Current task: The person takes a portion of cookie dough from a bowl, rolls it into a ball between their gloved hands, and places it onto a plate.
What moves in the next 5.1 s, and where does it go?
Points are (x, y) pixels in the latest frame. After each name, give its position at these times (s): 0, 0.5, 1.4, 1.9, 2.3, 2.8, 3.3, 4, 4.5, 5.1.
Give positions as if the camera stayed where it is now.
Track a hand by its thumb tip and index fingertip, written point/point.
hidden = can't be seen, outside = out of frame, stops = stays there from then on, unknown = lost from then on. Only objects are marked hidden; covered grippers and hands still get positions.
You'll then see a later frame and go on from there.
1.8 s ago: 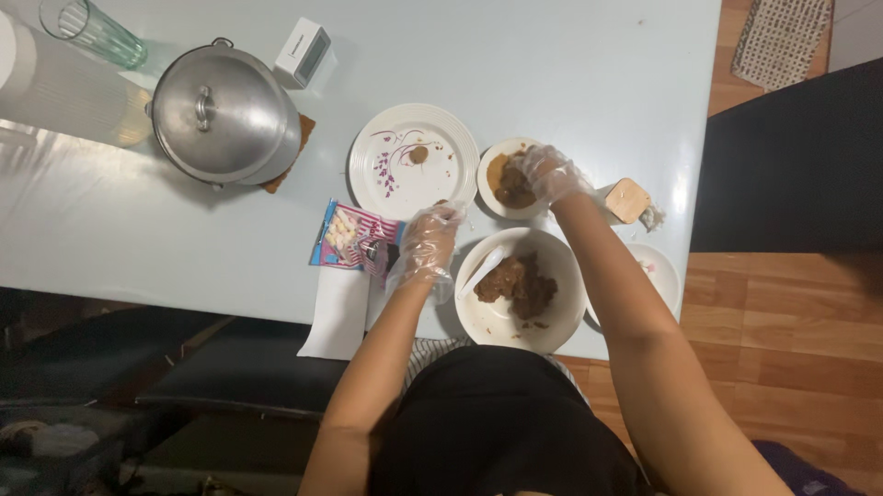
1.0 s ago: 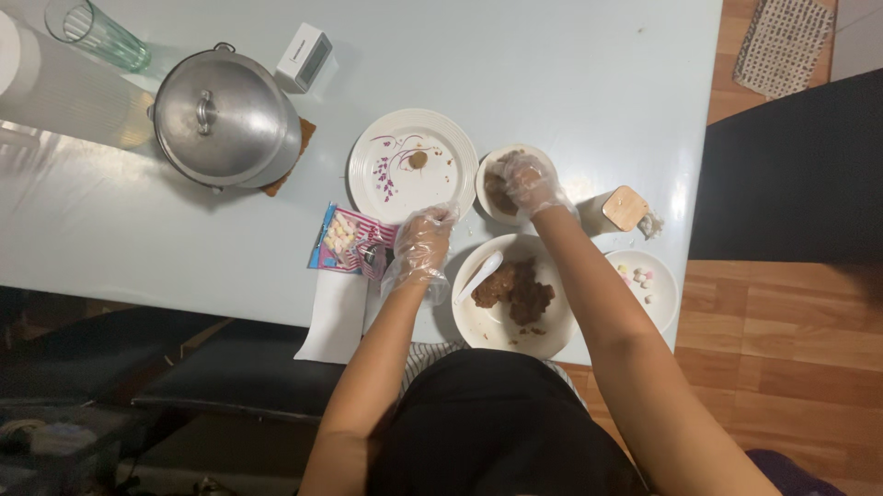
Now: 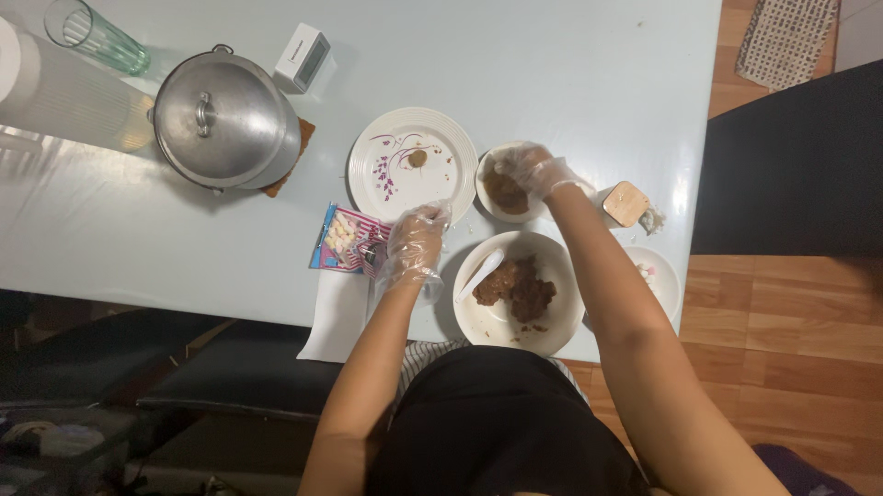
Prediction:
brown dough ball: (508, 165) (504, 168) (502, 167) (499, 172) (510, 156) (433, 144) stops
brown dough ball: hidden hidden hidden hidden hidden hidden hidden (521, 166) (510, 169) (502, 179)
right hand: (519, 182)/(500, 160) (513, 164)/(506, 152) (511, 183)/(495, 166) (485, 189)/(489, 177) (495, 164)/(499, 167) (434, 149)/(439, 143) (523, 152)/(526, 149) (515, 167)/(519, 173) (512, 161)/(513, 162) (494, 180)/(494, 168)

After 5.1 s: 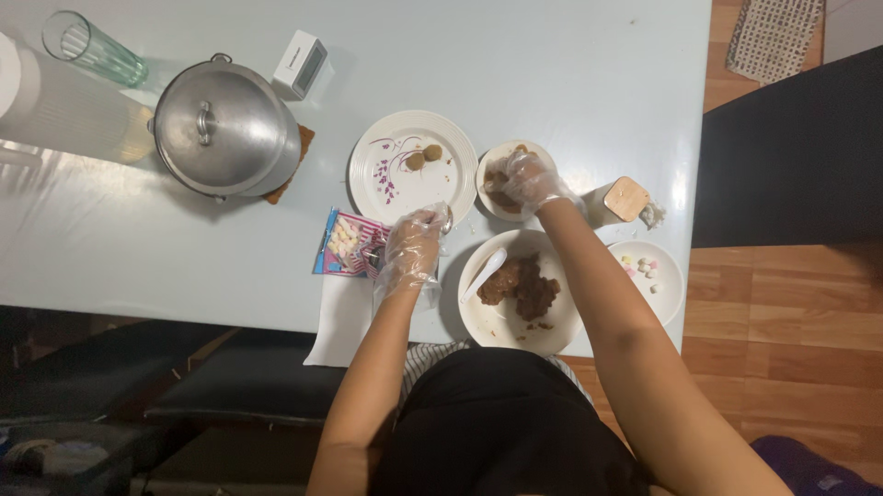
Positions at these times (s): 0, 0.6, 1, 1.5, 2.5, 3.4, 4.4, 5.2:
brown dough ball: (502, 178) (502, 178) (528, 171) (521, 168) (396, 149) stops
right hand: (493, 179)/(492, 167) (488, 184)/(500, 170) (508, 161)/(509, 173) (517, 160)/(515, 173) (445, 125)/(453, 128) (514, 188)/(507, 185) (527, 204)/(498, 187) (507, 181)/(509, 176)

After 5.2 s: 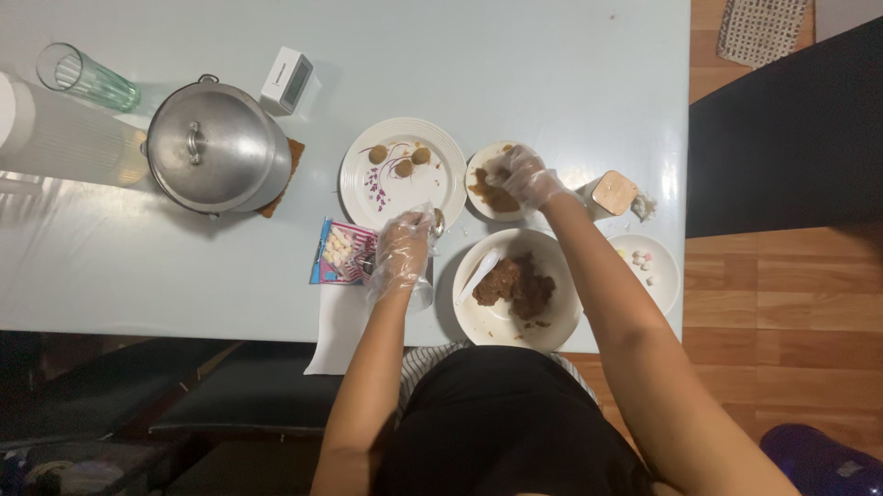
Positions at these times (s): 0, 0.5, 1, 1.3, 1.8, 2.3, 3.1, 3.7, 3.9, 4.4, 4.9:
brown dough ball: (499, 172) (514, 167) (518, 171) (519, 176) (512, 171) (497, 184) (513, 175) (434, 140) (386, 144) (398, 145) (394, 159)
left hand: (429, 218)/(423, 218) (431, 219)/(424, 217) (432, 216)/(428, 220) (435, 219)/(432, 220) (432, 219)/(426, 217) (433, 217)/(425, 217) (431, 224)/(426, 219) (415, 215)/(413, 217) (403, 202)/(391, 202) (414, 185)/(383, 145) (397, 192)/(392, 183)
right hand: (497, 180)/(499, 174) (509, 161)/(514, 166) (501, 161)/(501, 163) (505, 183)/(502, 167) (507, 170)/(513, 181) (484, 165)/(476, 164) (509, 166)/(511, 174) (439, 148)/(438, 155) (401, 155)/(400, 156) (427, 175)/(439, 163) (468, 165)/(472, 162)

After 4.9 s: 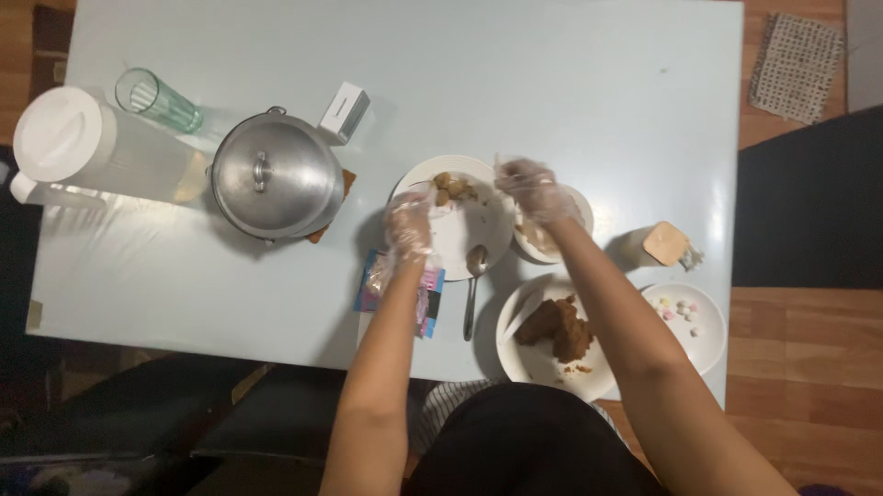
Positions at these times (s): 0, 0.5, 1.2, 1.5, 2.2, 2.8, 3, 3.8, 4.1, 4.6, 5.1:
portion of brown cookie dough: hidden hidden hidden hidden hidden (531, 265) (536, 268) (544, 273) (547, 272) (546, 280) (547, 271)
white plastic spoon: (523, 313) (523, 313) (517, 287) (509, 282) (495, 273) (495, 272) (514, 280) (534, 295) (537, 297) hidden hidden
left hand: (421, 202)/(416, 193) (503, 241)/(503, 235) (493, 270)/(489, 271) (474, 274)/(472, 274) (471, 279)/(469, 274) (478, 278)/(477, 274) (492, 279)/(489, 270) (517, 284)/(516, 280) (516, 277)/(522, 269) (513, 280)/(519, 291) (521, 279)/(525, 283)
right hand: (496, 178)/(500, 175) (601, 247)/(600, 255) (567, 263)/(566, 276) (558, 268)/(561, 272) (512, 284)/(506, 273) (532, 268)/(536, 256) (533, 269)/(533, 251) (537, 278)/(535, 280) (536, 273)/(535, 270) (533, 282)/(539, 287) (536, 268)/(542, 269)

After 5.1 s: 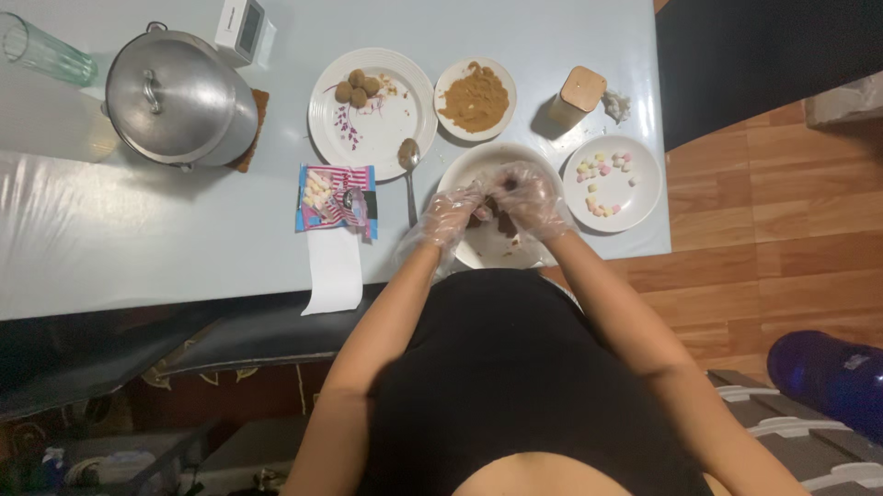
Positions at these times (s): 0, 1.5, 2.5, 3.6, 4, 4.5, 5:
portion of brown cookie dough: (502, 186) (494, 189) (487, 188) (489, 180) (483, 179) (487, 185) (489, 183)
left hand: (479, 199)/(485, 203) (478, 197)/(480, 200) (486, 200)/(491, 189) (486, 191)/(492, 180) (475, 195)/(480, 187) (475, 202)/(479, 193) (472, 198)/(478, 196)
right hand: (490, 185)/(497, 186) (487, 180)/(488, 185) (487, 175)/(488, 178) (495, 165)/(488, 177) (493, 169)/(487, 180) (480, 186)/(496, 184) (505, 173)/(506, 174)

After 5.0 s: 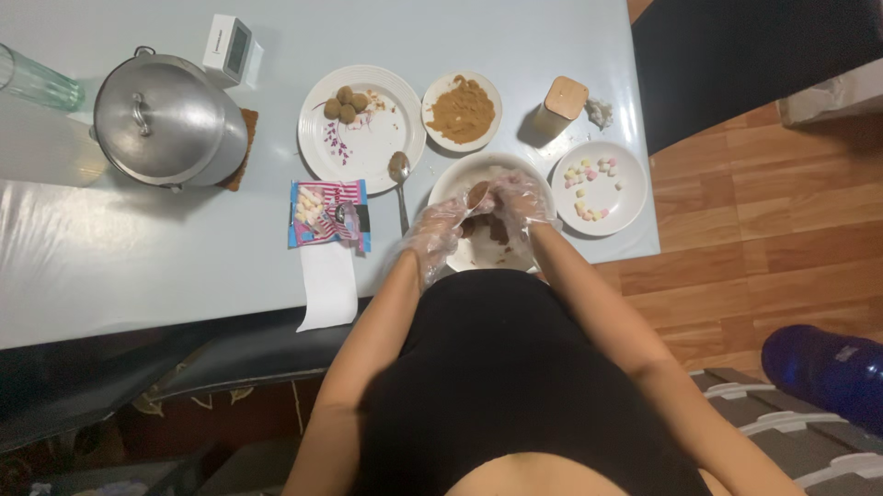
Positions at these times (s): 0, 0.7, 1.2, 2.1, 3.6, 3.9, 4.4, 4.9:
portion of brown cookie dough: (479, 193) (483, 190) (482, 193) (513, 184) (471, 187) (472, 188) (465, 191) (474, 197)
left hand: (462, 208)/(469, 205) (465, 209)/(467, 217) (461, 215)/(462, 219) (451, 206)/(454, 183) (438, 159)/(494, 161) (443, 160)/(483, 151) (464, 179)/(464, 146) (478, 180)/(490, 162)
right hand: (495, 182)/(495, 183) (473, 206)/(478, 180) (470, 205)/(473, 205) (494, 184)/(493, 175) (473, 170)/(450, 127) (459, 188)/(463, 140) (458, 181)/(487, 124) (461, 156)/(479, 111)

